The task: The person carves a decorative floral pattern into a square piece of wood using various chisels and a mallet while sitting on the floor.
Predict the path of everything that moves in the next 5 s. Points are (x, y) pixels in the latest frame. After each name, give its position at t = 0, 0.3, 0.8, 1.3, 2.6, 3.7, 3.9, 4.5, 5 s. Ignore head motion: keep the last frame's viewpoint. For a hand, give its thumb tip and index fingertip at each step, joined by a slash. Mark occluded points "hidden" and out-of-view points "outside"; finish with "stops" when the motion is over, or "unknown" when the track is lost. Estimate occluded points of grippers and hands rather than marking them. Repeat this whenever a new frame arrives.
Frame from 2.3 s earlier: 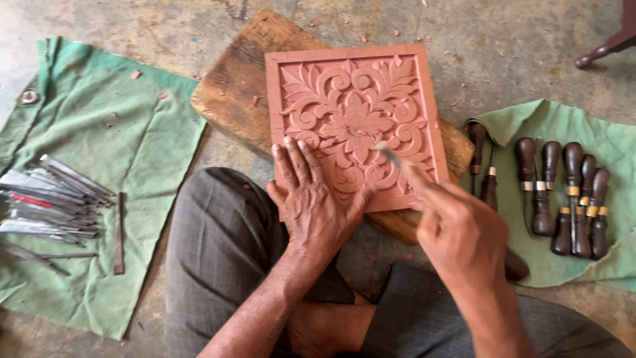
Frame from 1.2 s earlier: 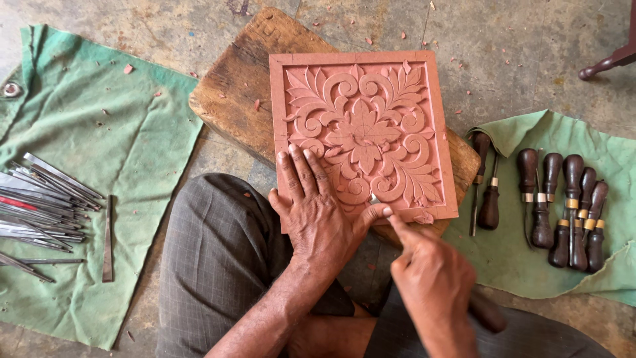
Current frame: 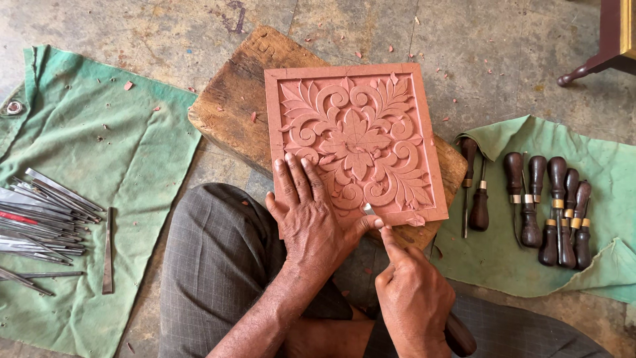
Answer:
flat chisel with dark wooden handle: (417, 276) (422, 269) (462, 214) (436, 249) (439, 249) (423, 274) (421, 272) (445, 254) (445, 282)
left hand: (380, 222)/(303, 162) (384, 217)/(301, 162) (383, 212)/(300, 160) (383, 206)/(303, 157) (362, 194)/(304, 155) (381, 225)/(305, 161) (380, 224)/(305, 160) (392, 253)/(357, 192) (358, 325)/(366, 316)
right hand: (397, 262)/(387, 226) (402, 257)/(389, 220) (433, 203)/(414, 207) (413, 229)/(402, 211) (419, 232)/(406, 211) (399, 255)/(387, 226) (397, 252)/(386, 225) (435, 239)/(437, 209) (408, 297)/(386, 282)

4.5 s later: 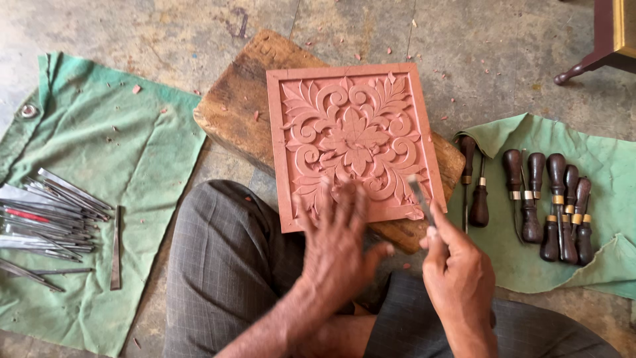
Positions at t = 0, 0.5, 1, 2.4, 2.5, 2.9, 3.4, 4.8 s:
flat chisel with dark wooden handle: (443, 246) (444, 274) (319, 182) hidden hidden hidden hidden (454, 283)
left hand: (391, 246)/(357, 188) (360, 317)/(367, 309) (368, 196)/(362, 193) (358, 206)/(350, 202) (361, 206)/(354, 201) (355, 206)/(349, 197) (369, 205)/(363, 201) (396, 257)/(404, 242)
right hand: (434, 232)/(435, 202) (408, 289)/(386, 275) (364, 333)/(357, 315) (345, 141)/(397, 192) (312, 146)/(370, 190) (355, 131)/(400, 188) (326, 147)/(372, 189) (462, 305)/(442, 264)

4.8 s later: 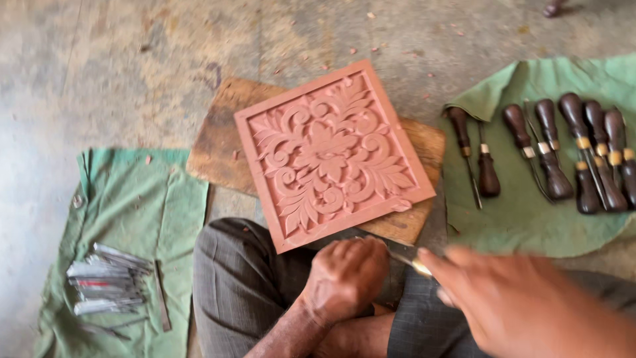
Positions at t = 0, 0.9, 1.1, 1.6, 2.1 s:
flat chisel with dark wooden handle: (447, 278) (408, 261) (415, 256) (428, 208) (419, 261)
left hand: (375, 263)/(378, 246) (354, 228)/(273, 192) (356, 225)/(273, 192) (359, 227)/(277, 193) (361, 230)/(284, 192)
right hand: (457, 302)/(434, 260) (397, 262)/(370, 225) (401, 256)/(371, 221) (404, 211)/(368, 203) (407, 260)/(383, 230)

